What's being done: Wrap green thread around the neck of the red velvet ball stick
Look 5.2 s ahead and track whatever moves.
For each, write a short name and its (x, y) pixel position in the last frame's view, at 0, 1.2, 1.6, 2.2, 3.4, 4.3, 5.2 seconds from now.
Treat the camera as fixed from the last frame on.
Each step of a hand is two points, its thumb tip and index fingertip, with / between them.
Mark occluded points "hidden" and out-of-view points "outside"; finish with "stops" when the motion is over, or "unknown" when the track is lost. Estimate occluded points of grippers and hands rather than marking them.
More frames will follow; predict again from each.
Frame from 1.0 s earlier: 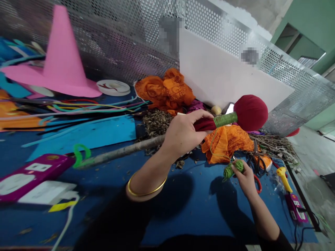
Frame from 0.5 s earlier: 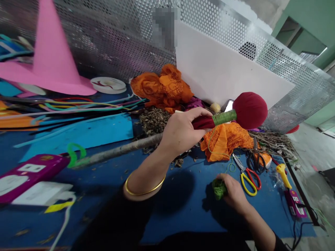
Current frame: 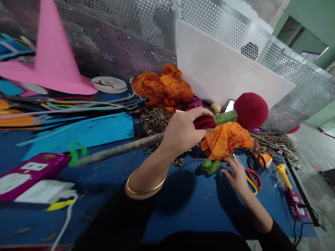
stick with red velvet ball: (205, 122) (206, 123) (203, 119) (201, 119) (204, 125) (213, 133) (219, 137)
green thread bundle: (209, 167) (237, 158) (230, 162) (222, 167) (217, 109) hidden (225, 117)
left hand: (210, 128)/(213, 117) (208, 129)/(213, 119) (205, 126)/(209, 115) (205, 125)/(208, 115) (209, 131)/(212, 121) (218, 140)/(221, 131) (224, 142)/(223, 137)
right hand: (223, 170)/(222, 161) (268, 135)/(266, 137) unknown

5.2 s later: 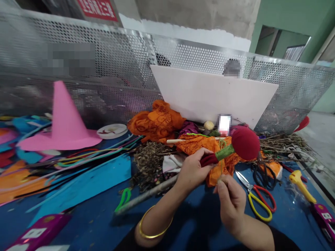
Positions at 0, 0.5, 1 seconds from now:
stick with red velvet ball: (209, 159) (213, 163) (217, 169)
left hand: (215, 163)/(214, 158) (212, 168)/(216, 162) (215, 173)/(219, 172)
right hand: (219, 185)/(215, 198) (235, 170)/(227, 175) (233, 160)/(228, 168)

